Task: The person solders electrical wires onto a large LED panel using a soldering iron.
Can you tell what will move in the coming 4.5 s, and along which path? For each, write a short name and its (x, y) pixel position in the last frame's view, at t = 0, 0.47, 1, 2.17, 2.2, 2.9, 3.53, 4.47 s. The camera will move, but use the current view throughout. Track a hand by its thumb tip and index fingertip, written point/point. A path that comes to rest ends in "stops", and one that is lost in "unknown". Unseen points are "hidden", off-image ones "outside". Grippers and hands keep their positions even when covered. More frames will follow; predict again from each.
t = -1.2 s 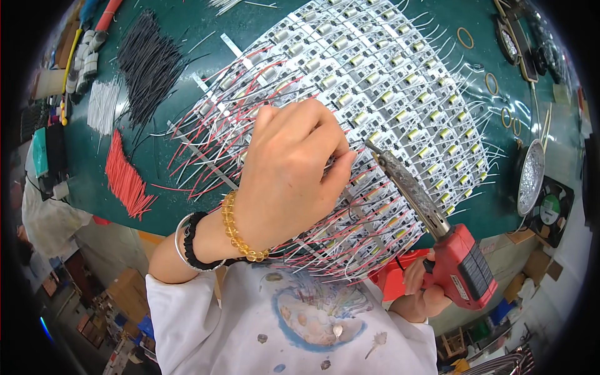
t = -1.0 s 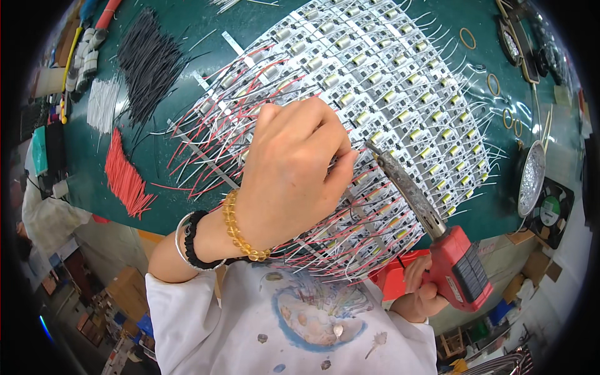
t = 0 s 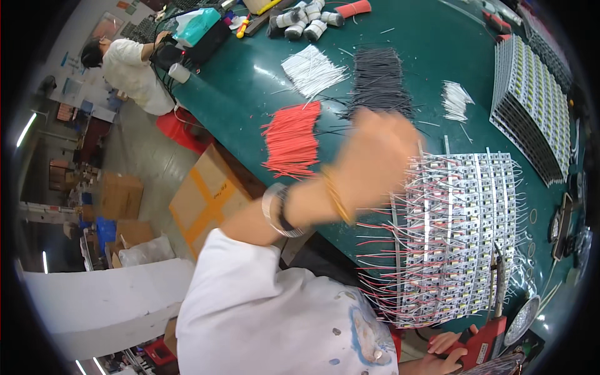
red soldering gun: hidden hidden hidden (441, 353) (441, 353) (453, 347) (446, 353) (451, 352)
small bunch of white wires: hidden hidden (374, 87) (457, 253) (457, 253) (457, 252) (447, 272) (448, 273)
left hand: (403, 158)/(407, 152) (319, 75)/(317, 71) (362, 92)/(363, 92) (447, 259)/(444, 258) (447, 259)/(444, 258) (449, 258)/(444, 258) (436, 277)/(438, 277) (436, 276)/(439, 278)

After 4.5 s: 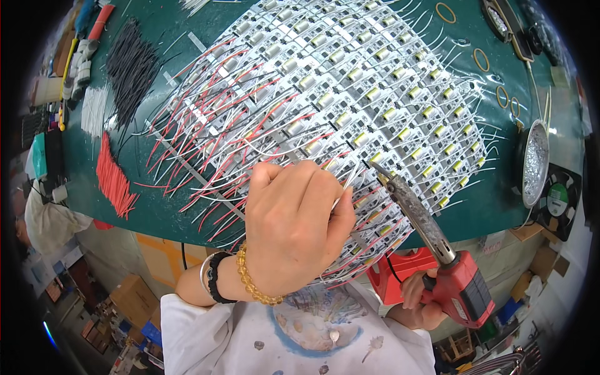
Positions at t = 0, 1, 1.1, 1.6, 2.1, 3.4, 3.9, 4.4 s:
red soldering gun: (450, 263) (445, 271) (442, 269) (449, 274) (466, 280) (449, 285) (459, 289) (448, 290)
small bunch of white wires: (348, 182) (356, 194) (359, 194) (359, 193) (296, 221) (376, 207) (338, 226) (387, 222)
left hand: (336, 196)/(331, 202) (345, 204)/(341, 213) (346, 204)/(342, 213) (346, 205)/(344, 214) (291, 235)/(285, 233) (364, 218)/(353, 225) (312, 241)/(308, 245) (376, 229)/(367, 239)
right hand: (426, 324)/(424, 265) (433, 319)/(428, 276) (433, 300)/(428, 286) (434, 323)/(432, 277) (447, 321)/(436, 283) (432, 328)/(431, 282) (435, 336)/(440, 283) (435, 322)/(429, 301)

